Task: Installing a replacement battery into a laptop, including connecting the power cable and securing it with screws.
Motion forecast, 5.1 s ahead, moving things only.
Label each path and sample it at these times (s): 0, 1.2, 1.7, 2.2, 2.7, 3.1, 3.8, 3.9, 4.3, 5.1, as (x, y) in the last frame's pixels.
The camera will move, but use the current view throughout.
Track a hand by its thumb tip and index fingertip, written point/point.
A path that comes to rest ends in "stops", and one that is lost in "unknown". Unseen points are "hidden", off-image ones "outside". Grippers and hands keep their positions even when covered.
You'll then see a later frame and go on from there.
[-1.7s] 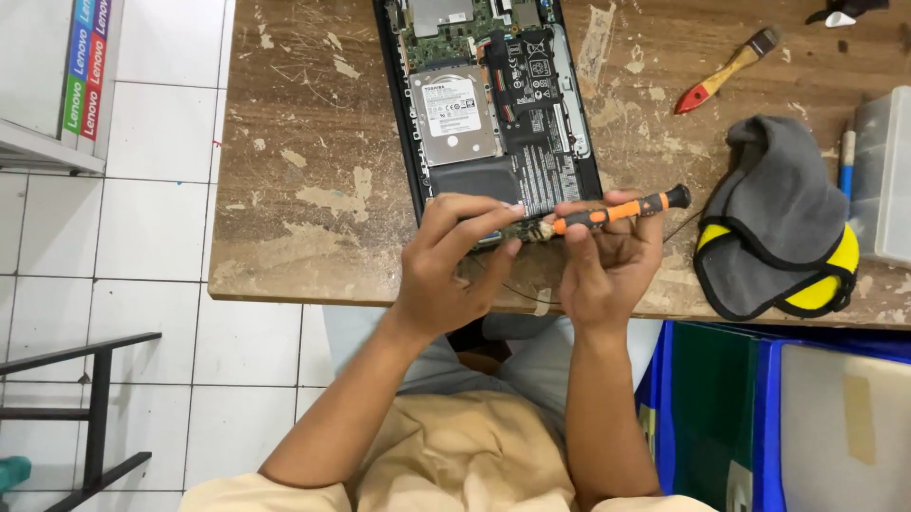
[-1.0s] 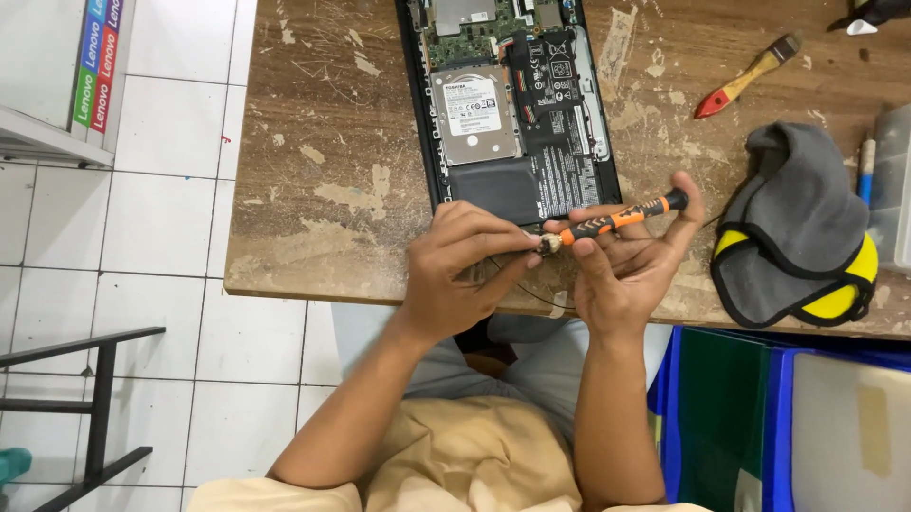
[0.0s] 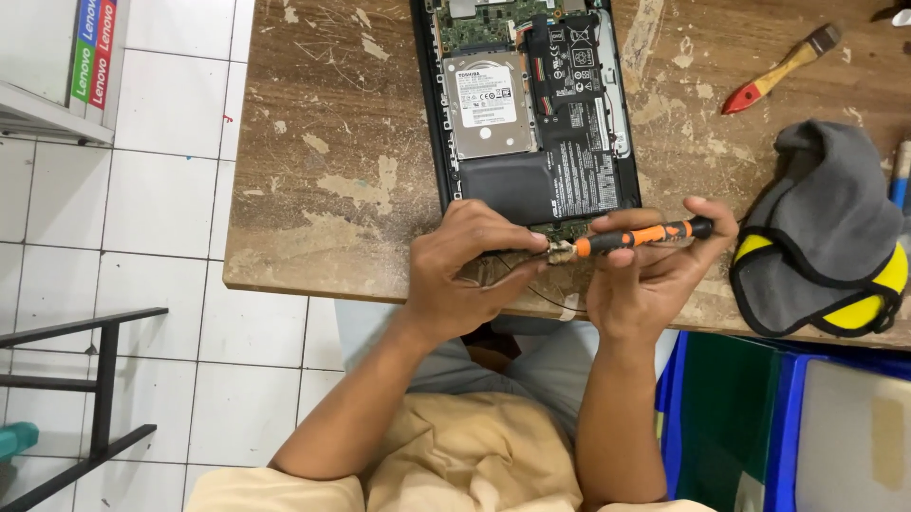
orange and black screwdriver: (629, 239) (628, 237) (632, 239) (639, 240) (647, 243) (633, 208) (490, 127) (489, 125) (483, 125) hidden
left hand: (544, 257)/(540, 243) (521, 253)/(514, 254) (538, 262)/(521, 242) (543, 252)/(527, 238) (541, 250)/(541, 235) (505, 233)/(477, 187) (466, 196)/(452, 145) (466, 196)/(449, 144) (463, 195)/(450, 146) (475, 172)/(467, 118)
right hand: (627, 254)/(689, 212) (616, 247)/(695, 202) (624, 249)/(700, 207) (617, 245)/(713, 215) (619, 246)/(757, 215) (614, 208)/(747, 167) (481, 140)/(504, 73) (482, 138)/(501, 73) (478, 139)/(492, 72) (461, 152)/(506, 134)

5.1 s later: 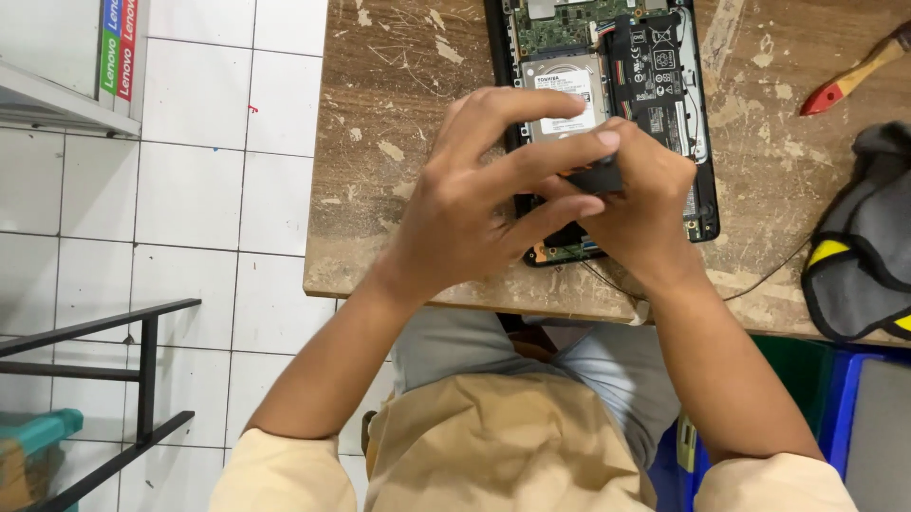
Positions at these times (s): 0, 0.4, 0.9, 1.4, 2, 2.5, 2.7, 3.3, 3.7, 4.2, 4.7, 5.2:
orange and black screwdriver: hidden hidden hidden hidden hidden hidden hidden (495, 108) (496, 156) (497, 207) (513, 189) (480, 209)
opened black laptop: (601, 108) (601, 108) (601, 108) (601, 108) (601, 108) (601, 108) (601, 108) (600, 117) (597, 128) stops
thin black cable: (733, 296) (733, 296) (733, 296) (733, 296) (733, 296) (733, 296) (733, 296) (733, 296) outside (894, 271) (882, 248) (894, 259)
left hand: (592, 196)/(597, 145) (612, 159)/(621, 145) (616, 156)/(631, 140) (630, 186)/(611, 145) (603, 146)/(620, 132) (624, 151)/(617, 141) (622, 165)/(620, 155) (551, 97)/(551, 69) (583, 201)/(589, 187) (532, 204)/(571, 203) (546, 200)/(547, 190) (620, 300)/(622, 294)
right hand: (545, 163)/(594, 145) (570, 175)/(571, 152) (564, 157)/(571, 143) (556, 146)/(581, 158) (556, 163)/(572, 148) (563, 147)/(586, 154) (566, 157)/(589, 165) (586, 282)/(575, 246) (662, 301)/(679, 266) (651, 281)/(658, 279) (637, 269)/(654, 278) (636, 268)/(645, 290)

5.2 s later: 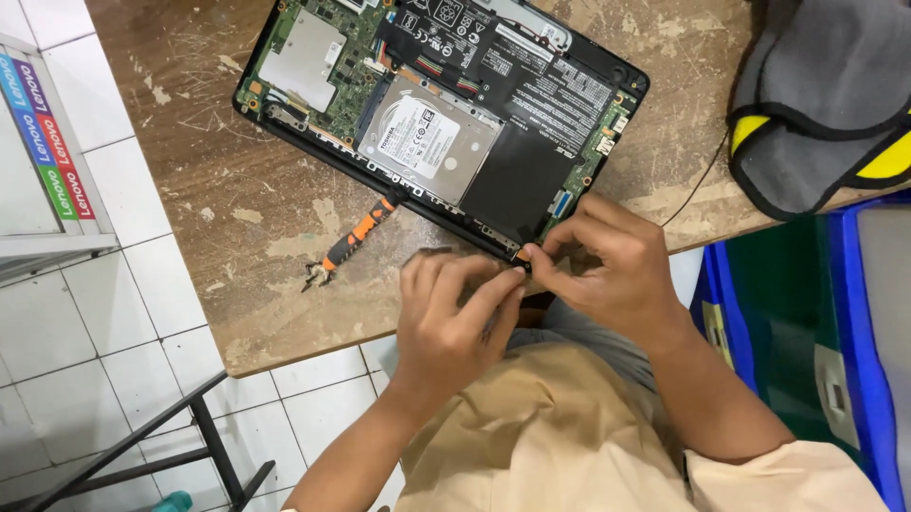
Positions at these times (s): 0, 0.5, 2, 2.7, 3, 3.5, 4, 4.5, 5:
thin black cable: (692, 196) (682, 206) (699, 178) (576, 203) (595, 186) (618, 183) (627, 161) (639, 150) (644, 150)
left hand: (521, 282)/(519, 275) (512, 278)/(517, 261) (515, 273)/(511, 246) (522, 274)/(519, 246) (572, 271)/(556, 220) (572, 267)/(558, 214) (582, 264)/(561, 198) (588, 264)/(569, 190) (596, 259)/(580, 177)
right hand: (528, 240)/(547, 259) (527, 245)/(547, 261) (544, 219)/(557, 205) (564, 168)/(590, 161) (561, 176)/(602, 172) (562, 190)/(635, 185) (582, 150)/(620, 153) (587, 137)/(629, 147) (586, 139)/(634, 149)

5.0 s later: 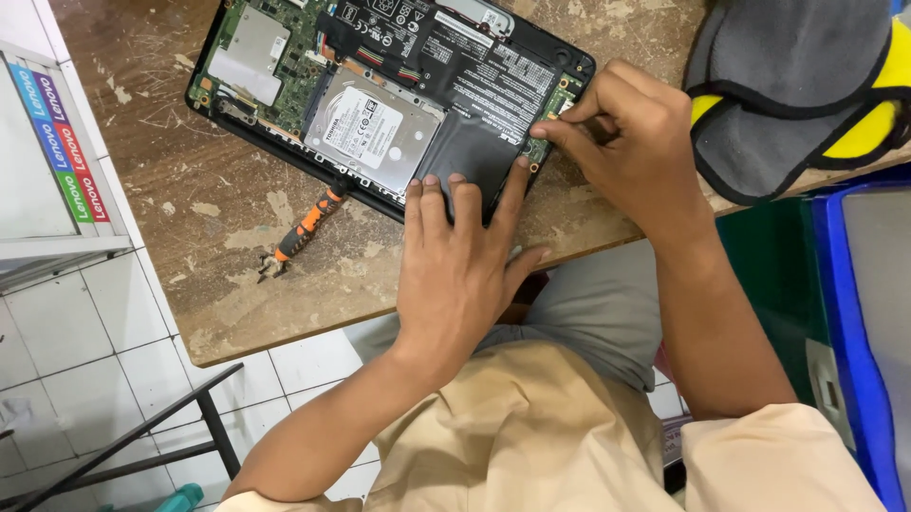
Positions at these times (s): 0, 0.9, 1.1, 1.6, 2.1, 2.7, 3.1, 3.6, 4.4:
thin black cable: (544, 125) (554, 103) (558, 94) (560, 89) (564, 85) (566, 75) (569, 65) (570, 47) (552, 38)
left hand: (548, 247)/(521, 161) (543, 240)/(520, 157) (549, 231)/(524, 146) (559, 221)/(534, 125) (562, 217)/(537, 124) (561, 219)/(535, 124) (565, 212)/(538, 111) (554, 210)/(537, 114) (543, 177)/(531, 106)
right hand: (529, 124)/(576, 132) (550, 97)/(579, 103) (553, 88)/(574, 93) (545, 91)/(588, 86) (542, 95)/(600, 88) (558, 75)/(599, 80) (560, 62)/(595, 63) (560, 40)/(585, 33) (548, 38)/(567, 15)

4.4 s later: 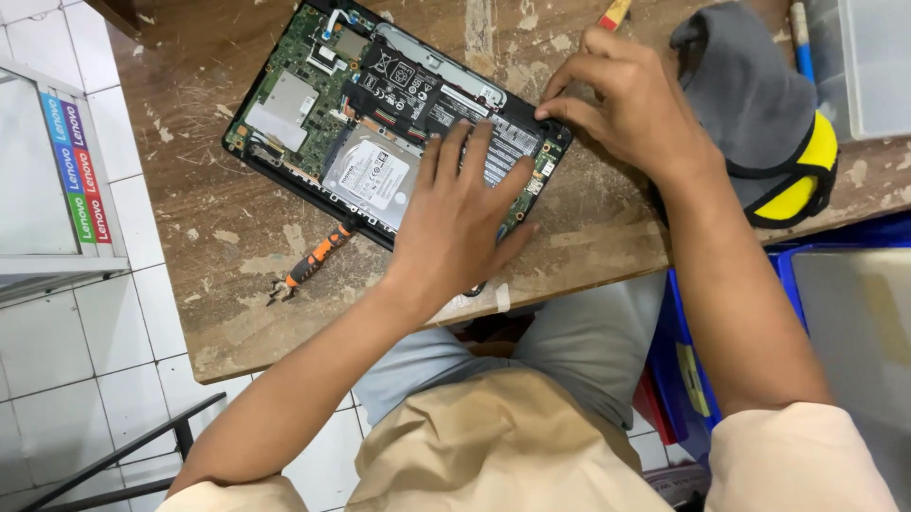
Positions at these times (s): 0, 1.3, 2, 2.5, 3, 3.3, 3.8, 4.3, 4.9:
opened black laptop: (399, 145) (405, 129) (367, 149) (379, 133) (443, 75) (440, 71) (426, 71) stops
thin black cable: (541, 111) (535, 184) (461, 212) (433, 208) (394, 164) (403, 160) (414, 156) stops
left hand: (531, 224)/(521, 164) (334, 248)/(292, 192) (355, 266)/(274, 266) (332, 234)/(273, 216) (313, 89)/(294, 60) (289, 77)/(268, 48) (352, 137)/(328, 65) (372, 182)/(384, 122) (377, 178)/(379, 127)
right hand: (538, 111)/(554, 94) (542, 183)/(549, 182) (469, 206)/(468, 196) (433, 206)/(454, 181) (405, 143)/(440, 128) (418, 141)/(452, 139) (425, 150)/(457, 142) (431, 153)/(461, 148) (424, 157)/(463, 158)

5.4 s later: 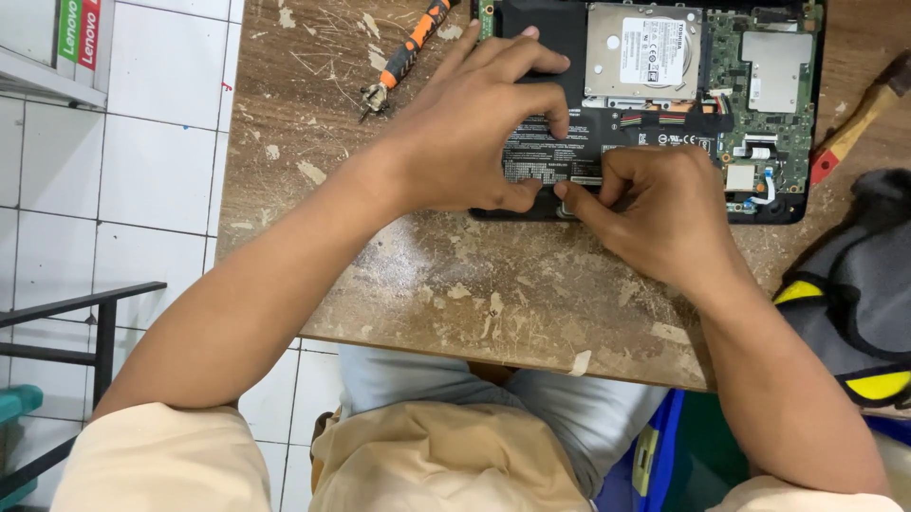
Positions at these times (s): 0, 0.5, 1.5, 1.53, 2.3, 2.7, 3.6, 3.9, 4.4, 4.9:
thin black cable: (554, 186) (559, 189) (557, 189) (557, 189) (558, 189) (565, 189) (599, 187) (595, 185) stops
left hand: (527, 196)/(548, 142) (500, 175)/(545, 118) (497, 207)/(551, 133) (496, 206)/(551, 132) (503, 189)/(554, 111) (511, 192)/(554, 112) (558, 188)/(577, 155) (559, 187)/(578, 161) stops
right hand: (565, 187)/(621, 222) (567, 193)/(626, 224) (568, 193)/(620, 224) (568, 193)/(619, 225) (570, 193)/(627, 226) (573, 192)/(635, 216) (618, 191)/(678, 212) (611, 181)/(662, 182) (610, 171)/(658, 176) (609, 179)/(673, 197)

